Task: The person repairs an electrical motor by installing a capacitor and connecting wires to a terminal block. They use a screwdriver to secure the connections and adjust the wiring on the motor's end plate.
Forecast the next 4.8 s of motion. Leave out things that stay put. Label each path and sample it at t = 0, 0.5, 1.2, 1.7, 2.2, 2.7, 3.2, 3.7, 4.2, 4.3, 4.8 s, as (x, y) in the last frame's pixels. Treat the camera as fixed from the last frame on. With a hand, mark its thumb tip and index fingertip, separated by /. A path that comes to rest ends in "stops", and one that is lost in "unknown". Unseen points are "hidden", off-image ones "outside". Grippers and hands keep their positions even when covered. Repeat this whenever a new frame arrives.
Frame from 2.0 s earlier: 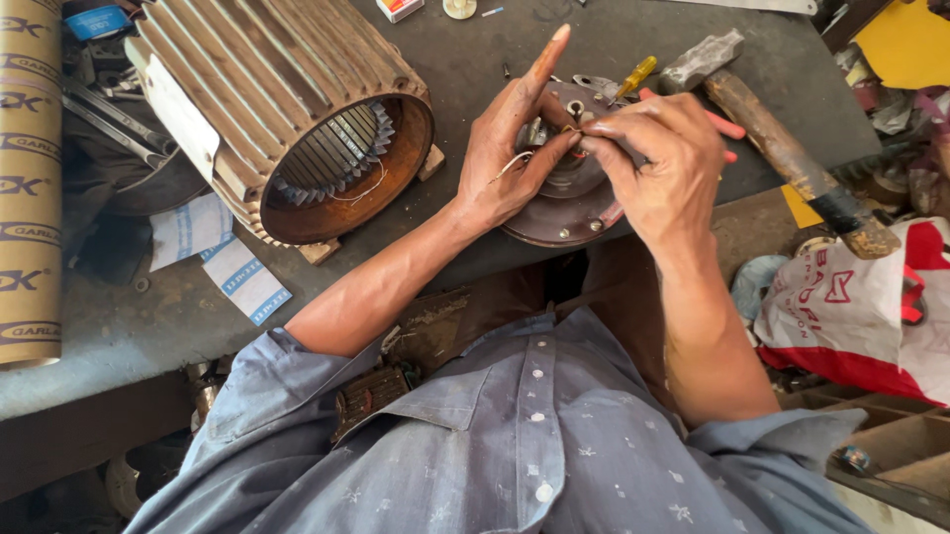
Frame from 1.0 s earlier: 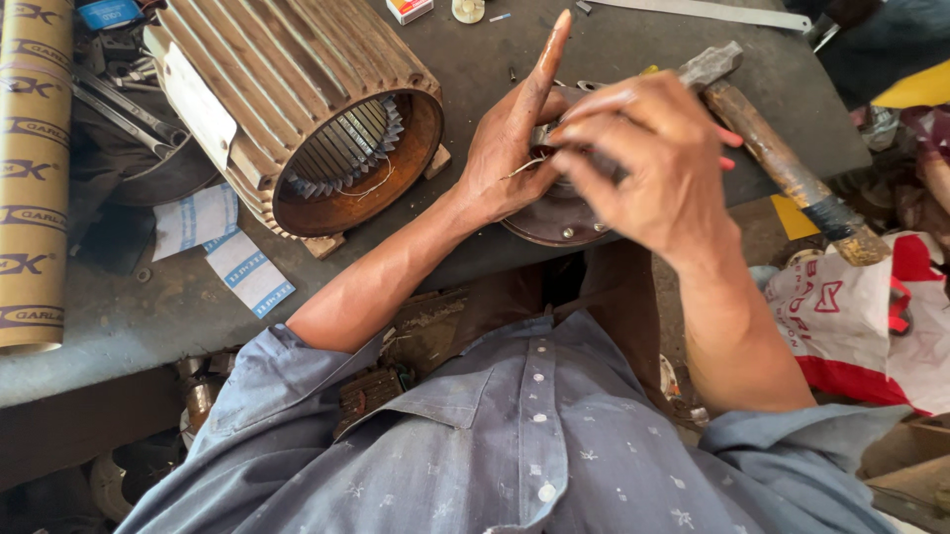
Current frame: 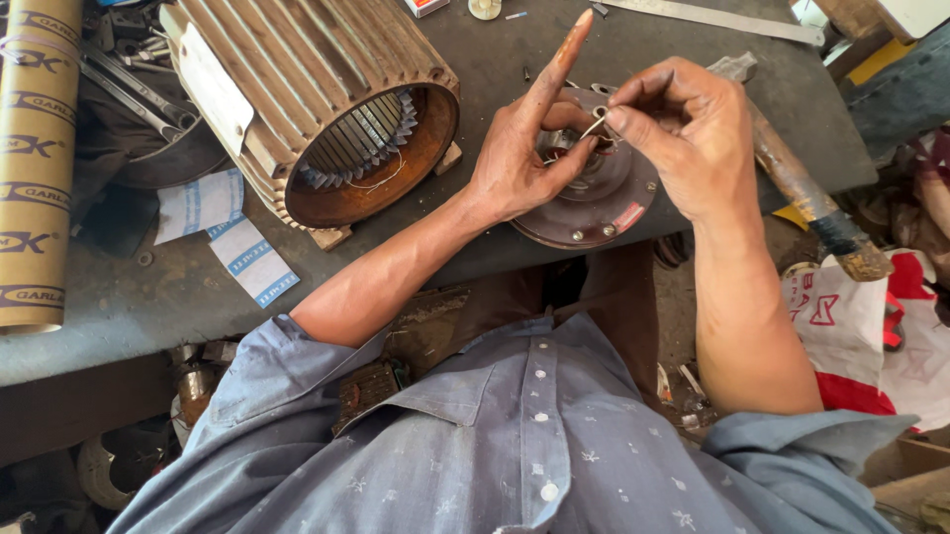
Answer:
left hand: (585, 147)/(570, 21) (591, 138)/(572, 16) (587, 128)/(581, 23) (588, 130)/(586, 28) (595, 136)/(584, 22) (595, 134)/(571, 20) (596, 143)/(578, 24) (601, 156)/(595, 26) (602, 148)/(589, 36) (600, 147)/(588, 37) (597, 143)/(582, 32)
right hand: (611, 114)/(622, 105) (613, 140)/(623, 95) (617, 112)/(620, 117) (622, 130)/(627, 118) (630, 125)/(639, 70) (609, 136)/(612, 51) (607, 140)/(608, 54) (615, 135)/(608, 50) (618, 137)/(617, 51) (618, 138)/(618, 49) (631, 123)/(624, 63)

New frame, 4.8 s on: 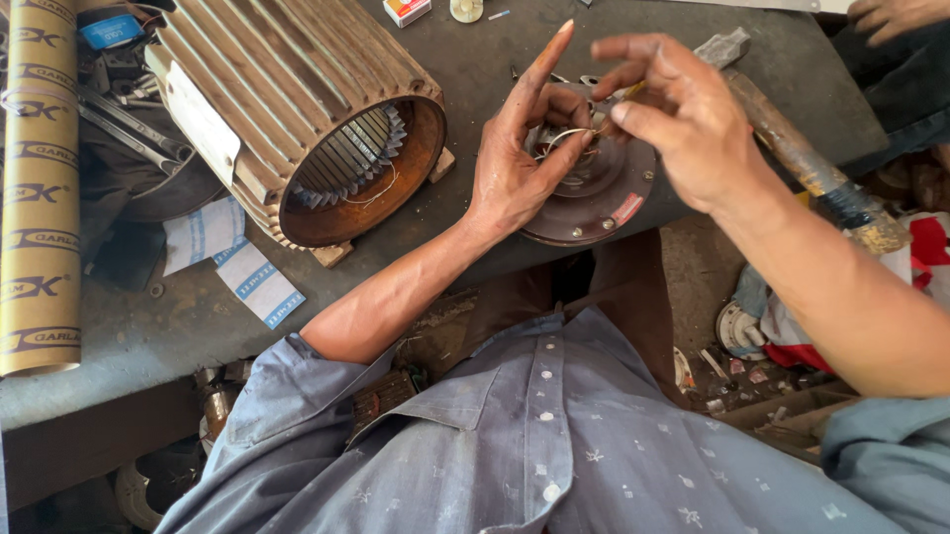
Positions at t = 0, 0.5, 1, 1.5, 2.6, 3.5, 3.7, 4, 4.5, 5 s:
right hand: (620, 116)/(606, 57) (601, 143)/(619, 134) (615, 137)/(621, 130) (607, 123)/(606, 141) (600, 135)/(627, 126) (599, 137)/(622, 134) (609, 125)/(608, 138) (614, 132)/(632, 121) (603, 135)/(611, 143) (599, 131)/(607, 121)

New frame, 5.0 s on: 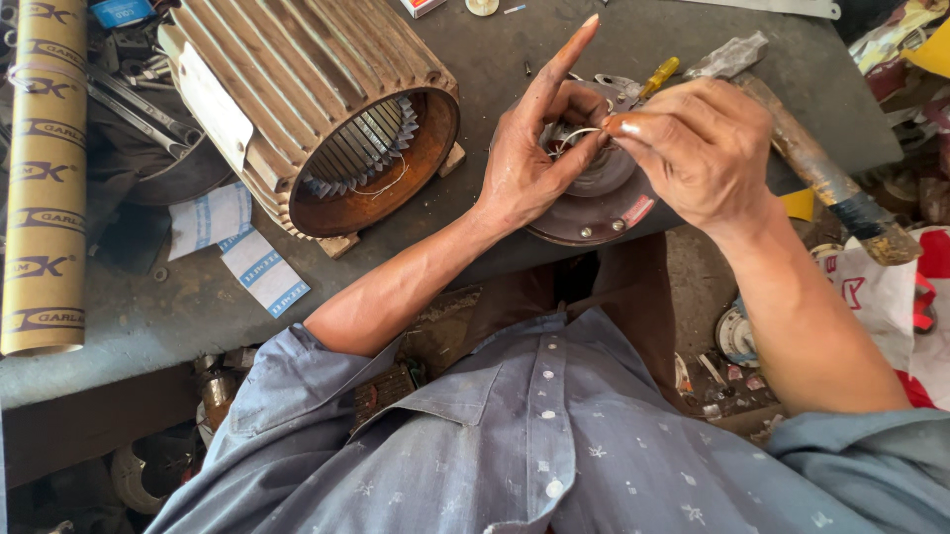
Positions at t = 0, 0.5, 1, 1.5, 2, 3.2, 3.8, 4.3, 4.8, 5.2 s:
round motor end plate: (591, 178) (590, 175) (582, 176) (584, 172) (584, 172) (584, 172) (584, 172) (584, 172) (584, 172) (611, 191)
thin white wire: (582, 129) (585, 124) (575, 154) (546, 158) (547, 159) (570, 181) (577, 183) (576, 184) (579, 185) (609, 168)
thin red wire: hidden hidden hidden (605, 156) (612, 156) (634, 173) (634, 173) (634, 173) (634, 173) hidden
left hand: (598, 139)/(582, 31) (597, 129)/(580, 27) (577, 116)/(561, 25) (570, 107)/(578, 32) (544, 163)/(560, 55) (547, 176)/(531, 127) (557, 179)/(531, 127) (558, 178)/(530, 128) (560, 182)/(529, 129) (613, 181)/(630, 99)
right hand: (615, 132)/(625, 122) (635, 122)/(642, 113) (628, 154)/(636, 132) (611, 172)/(635, 130) (616, 169)/(626, 156) (613, 188)/(622, 189) (621, 188)/(628, 187) (616, 187)/(628, 191) (616, 176)/(634, 175) (635, 160)/(664, 100)

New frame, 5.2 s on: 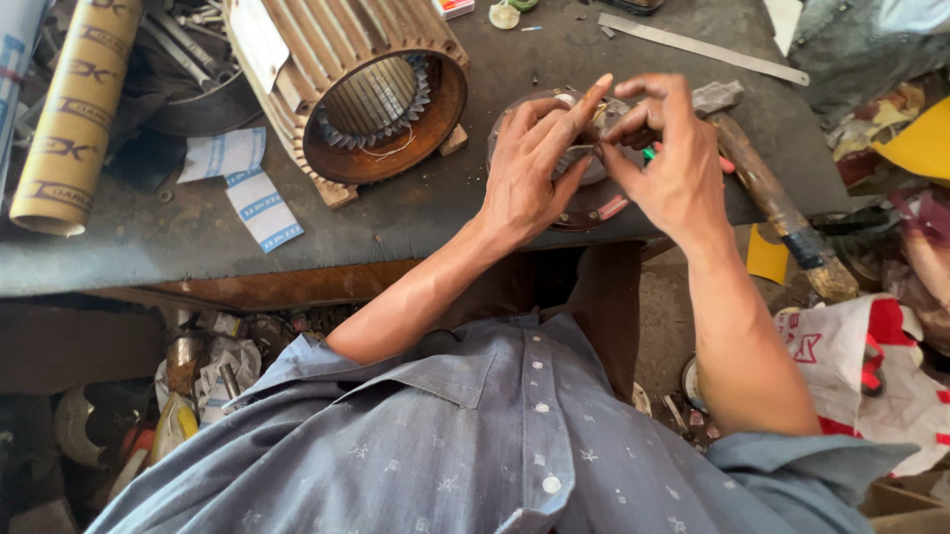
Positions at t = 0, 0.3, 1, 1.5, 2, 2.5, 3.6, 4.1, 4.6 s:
thin white wire: (579, 147) (578, 145) (571, 128) stops
left hand: (582, 161)/(597, 76) (589, 152)/(609, 74) (583, 143)/(582, 36) (587, 141)/(582, 39) stops
right hand: (604, 148)/(631, 94) (604, 146)/(623, 97) (617, 132)/(625, 116) (598, 139)/(614, 137) (613, 131)/(627, 121) (620, 125)/(610, 129) (602, 136)/(621, 131) (610, 135)/(622, 124) (614, 127)/(602, 139)

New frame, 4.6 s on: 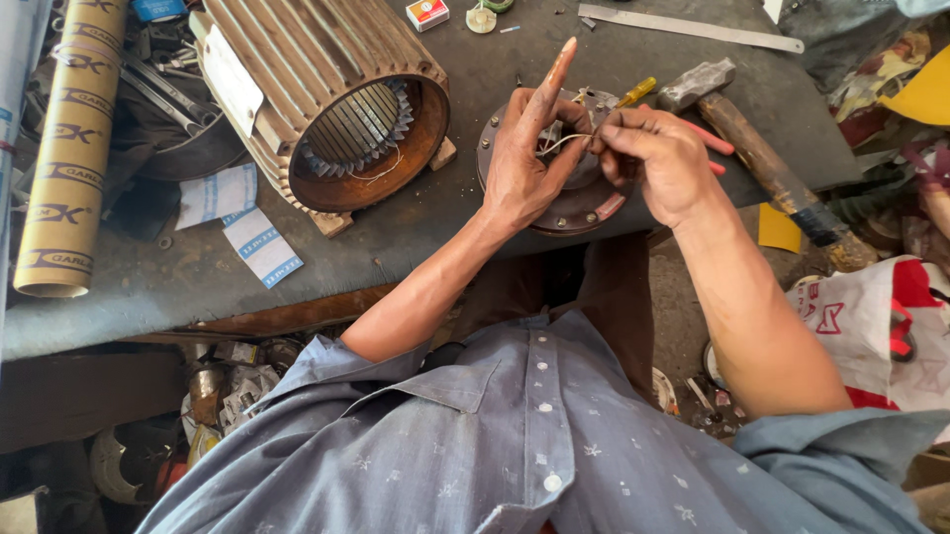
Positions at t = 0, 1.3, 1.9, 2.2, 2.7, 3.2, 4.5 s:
thin white wire: (568, 135) (564, 134) (556, 141) (555, 138) (556, 134) (557, 136) (579, 157)
thin red wire: hidden hidden (571, 156) (570, 152) (582, 143) (581, 139) (600, 138)
left hand: (586, 142)/(565, 48) (575, 142)/(561, 50) (561, 150)/(544, 70) (559, 145)/(539, 69) (555, 142)/(536, 71) (550, 144)/(531, 75) (592, 167)/(588, 81)
right hand: (606, 127)/(595, 140) (593, 156)/(601, 140) (588, 184)/(576, 162) (584, 180)/(580, 165) (586, 161)/(596, 148) (585, 149)/(599, 138) (602, 142)/(616, 129)

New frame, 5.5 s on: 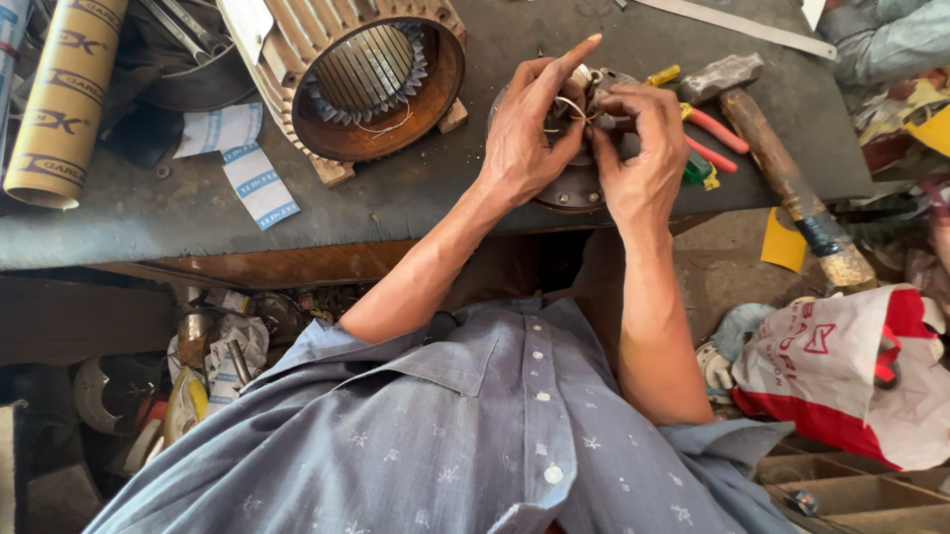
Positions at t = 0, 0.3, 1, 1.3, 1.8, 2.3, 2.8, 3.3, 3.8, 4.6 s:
yellow-handled screwdriver: (661, 77) (661, 77) (661, 77) (661, 77) (661, 77) (661, 77) (654, 71) (647, 168) (652, 175) (639, 168)
round motor end plate: (576, 156) (575, 155) (572, 152) (572, 152) (574, 147) (574, 152) (583, 142) (589, 149) stops
left hand: (575, 125)/(593, 37) (572, 126)/(594, 32) (575, 122)/(586, 23) (569, 123)/(583, 28) (567, 114)/(582, 21) (571, 114)/(580, 25) (562, 113)/(571, 27) (568, 117)/(572, 43) stops
right hand: (596, 130)/(610, 103) (594, 125)/(611, 97) (590, 124)/(602, 119) (586, 128)/(602, 121) (600, 133)/(622, 95) (600, 129)/(614, 97) (658, 76)/(649, 59) (647, 176)/(666, 159) (650, 180)/(668, 166) (630, 184)/(649, 174)

